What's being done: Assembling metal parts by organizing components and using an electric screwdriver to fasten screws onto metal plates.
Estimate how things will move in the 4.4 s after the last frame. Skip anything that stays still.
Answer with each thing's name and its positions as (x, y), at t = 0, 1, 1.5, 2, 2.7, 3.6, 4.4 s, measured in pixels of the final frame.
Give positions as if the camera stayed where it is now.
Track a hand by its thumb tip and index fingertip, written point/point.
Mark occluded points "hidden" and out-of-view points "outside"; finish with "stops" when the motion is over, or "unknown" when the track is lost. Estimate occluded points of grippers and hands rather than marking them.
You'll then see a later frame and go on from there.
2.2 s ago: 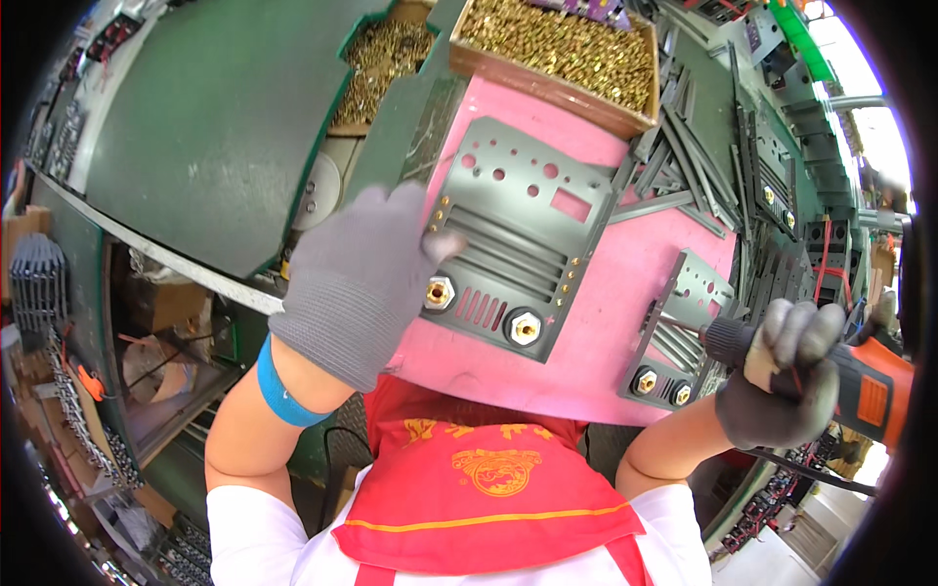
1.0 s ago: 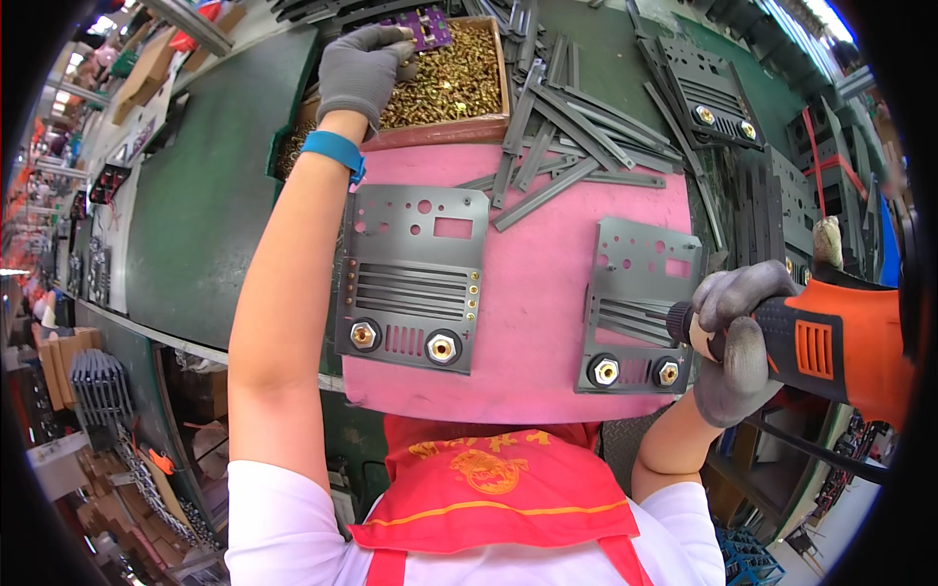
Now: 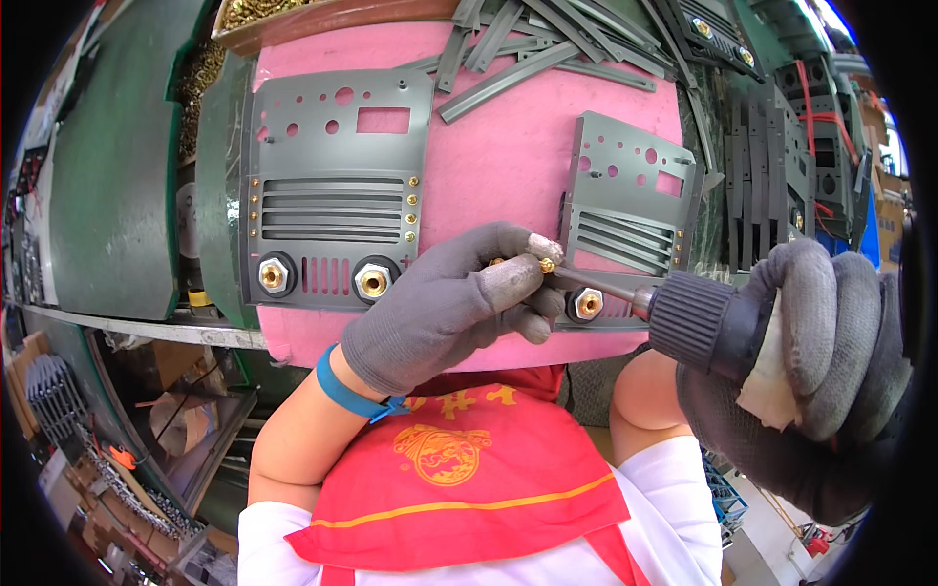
orange electric screwdriver: (762, 337) (762, 285) (716, 263) (659, 260) (707, 286) (737, 293) (735, 291)
brass screw: (547, 265) (607, 243) (577, 238) (552, 250) hidden hidden (552, 250)
left hand: (531, 258)/(557, 253) (556, 286)/(539, 212) (542, 281)/(548, 215) (547, 273)/(546, 233) (513, 236)/(540, 224) (534, 202)/(579, 254) (546, 235)/(534, 207)
right hand: (866, 468)/(863, 414) (844, 393)/(840, 344) (801, 344)/(789, 295) (748, 372)/(728, 309) (820, 376)/(807, 344) (862, 399)/(846, 339) (854, 431)/(836, 365)

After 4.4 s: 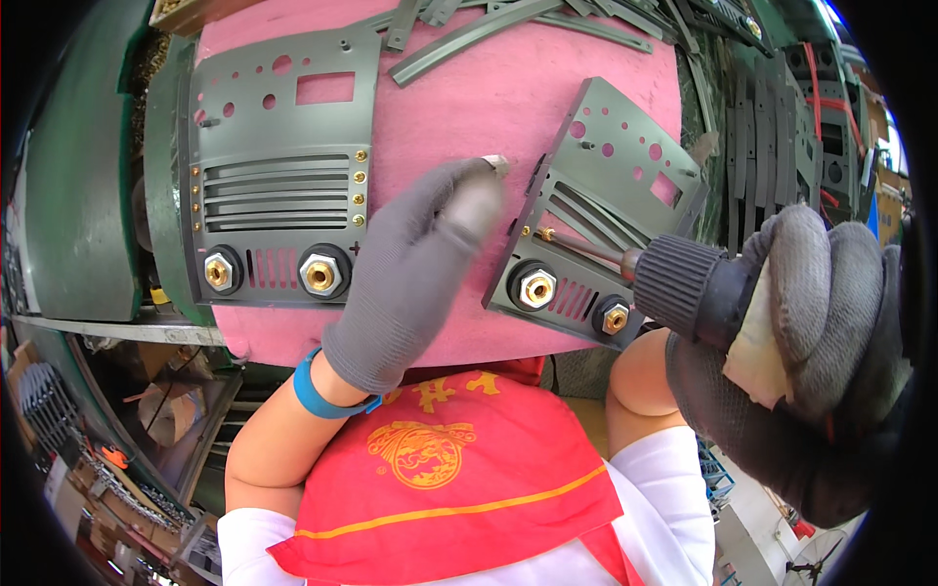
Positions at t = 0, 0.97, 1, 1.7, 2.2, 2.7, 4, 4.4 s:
orange electric screwdriver: (755, 305) (720, 230) (721, 230) (737, 242) (771, 305) (778, 291) (742, 227) (789, 208)
brass screw: (547, 233) (534, 202) (531, 202) hidden hidden hidden hidden hidden
brass screw: hidden hidden hidden hidden (533, 218) (545, 218) (534, 191) (516, 192)
left hand: (519, 213)/(508, 179) (526, 247)/(533, 186) (526, 246)/(531, 188) (527, 252)/(521, 205) (516, 172)/(557, 214) (527, 170)/(570, 234) (530, 237)/(532, 177) (529, 243)/(527, 184)

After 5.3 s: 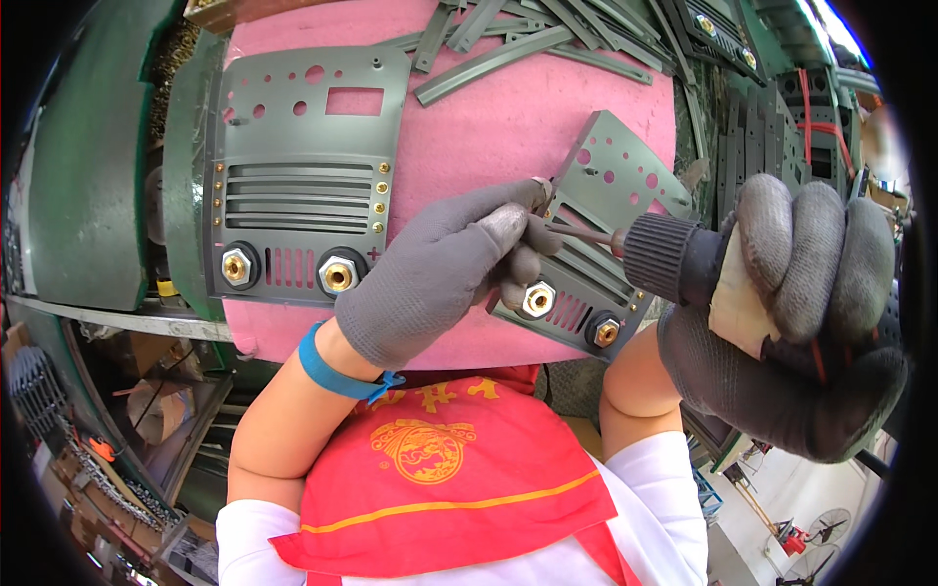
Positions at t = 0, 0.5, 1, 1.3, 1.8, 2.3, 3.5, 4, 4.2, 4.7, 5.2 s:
orange electric screwdriver: (762, 286) (754, 296) (770, 286) (772, 263) (798, 224) (816, 232) hidden hidden hidden hidden hidden
gray vented metal panel: (601, 234) (601, 234) (601, 234) (595, 234) (591, 240) (589, 245) (802, 181) (802, 181) (802, 181) hidden hidden
gray vented metal panel: (305, 179) (305, 179) (305, 179) (305, 179) (305, 179) (305, 179) (286, 171) (450, 2) outside outside outside
brass screw: hidden (535, 227) (580, 204) (576, 185) (555, 191) hidden hidden hidden hidden hidden hidden
left hand: (515, 180)/(547, 200) (527, 164)/(553, 253) (545, 198)/(536, 165) (540, 240)/(541, 176) (542, 239)/(543, 186) (529, 238)/(528, 196) (210, 247)/(211, 213) (330, 92)/(361, 59) outside outside (491, 73)/(510, 32)
right hand: (861, 440)/(854, 372) (861, 444)/(844, 376) (869, 327)/(838, 305) (839, 261)/(799, 282) (774, 170)/(717, 166) (821, 249)/(767, 200) (373, 196)/(420, 109) (578, 48)/(566, 31) (733, 11)/outside (747, 36)/(736, 24) (763, 23)/(770, 21)

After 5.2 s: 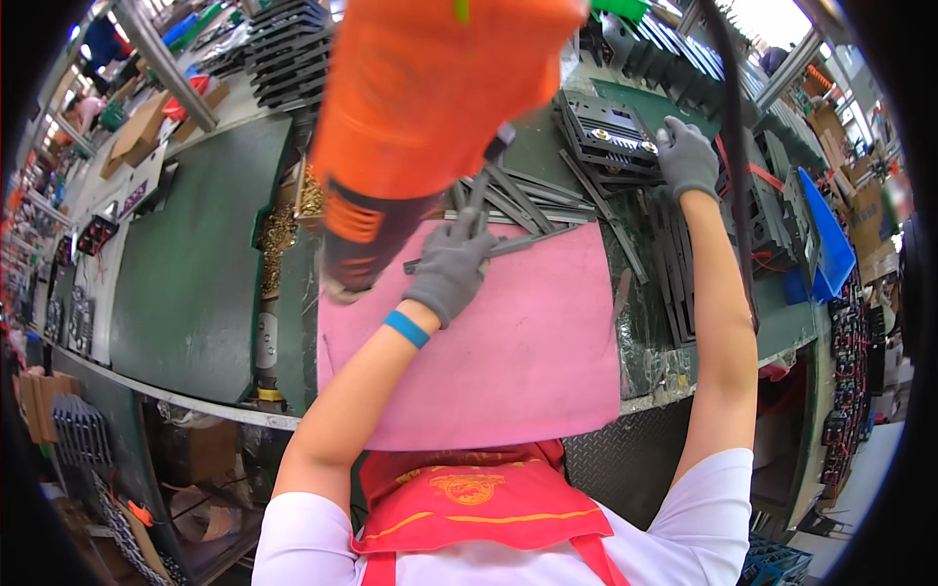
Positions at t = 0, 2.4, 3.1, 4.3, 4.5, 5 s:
orange electric screwdriver: (418, 117) (690, 257) hidden hidden hidden hidden
gray metal strip: hidden (482, 284) (482, 284) (503, 323) (500, 310) (518, 333)
gray metal strip: hidden (436, 342) (453, 406) (440, 404) stops
pair of gray metal strips: hidden (500, 372) (482, 366) (530, 374) stops
left hand: (480, 261)/(485, 231) (470, 383)/(480, 363) (405, 422)/(412, 402) (422, 380)/(420, 376) (406, 338)/(407, 309) (384, 336)/(386, 323)
right hand: (653, 127)/(661, 118) (756, 228)/(741, 198) (522, 365)/(509, 352) (533, 332)/(532, 315) (531, 317)/(524, 299) (550, 329)/(547, 320)

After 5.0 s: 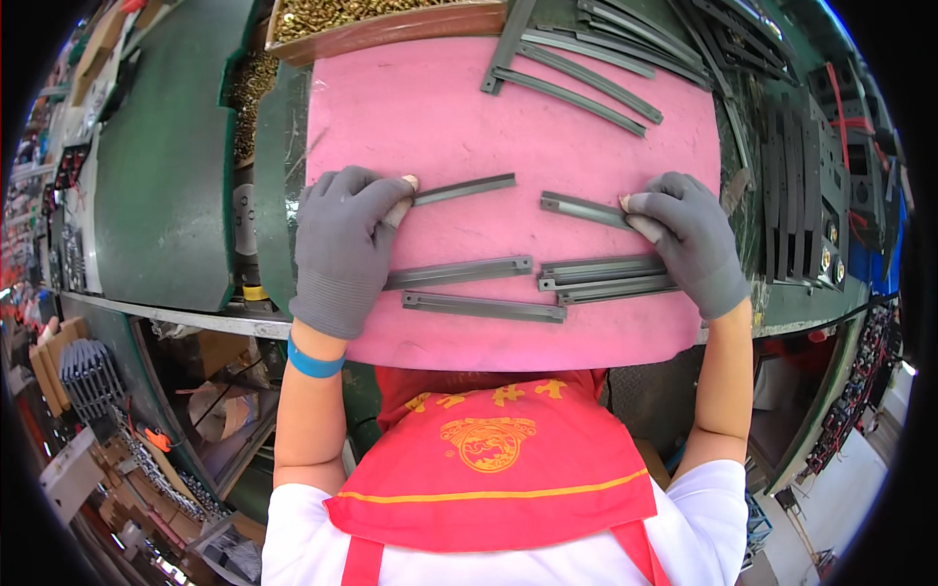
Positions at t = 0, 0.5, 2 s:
gray metal strip: (447, 192) (460, 257) hidden
gray metal strip: (601, 215) (628, 241) (628, 241)
gray metal strip: (484, 308) (484, 308) (469, 320)
pair of gray metal strips: (613, 278) (579, 279) (614, 283)
left hand: (404, 200)/(407, 180) (392, 252)/(394, 219) (407, 327)/(422, 292)
right hand: (641, 218)/(638, 203) (596, 322)/(582, 303) (626, 149)/(618, 113)

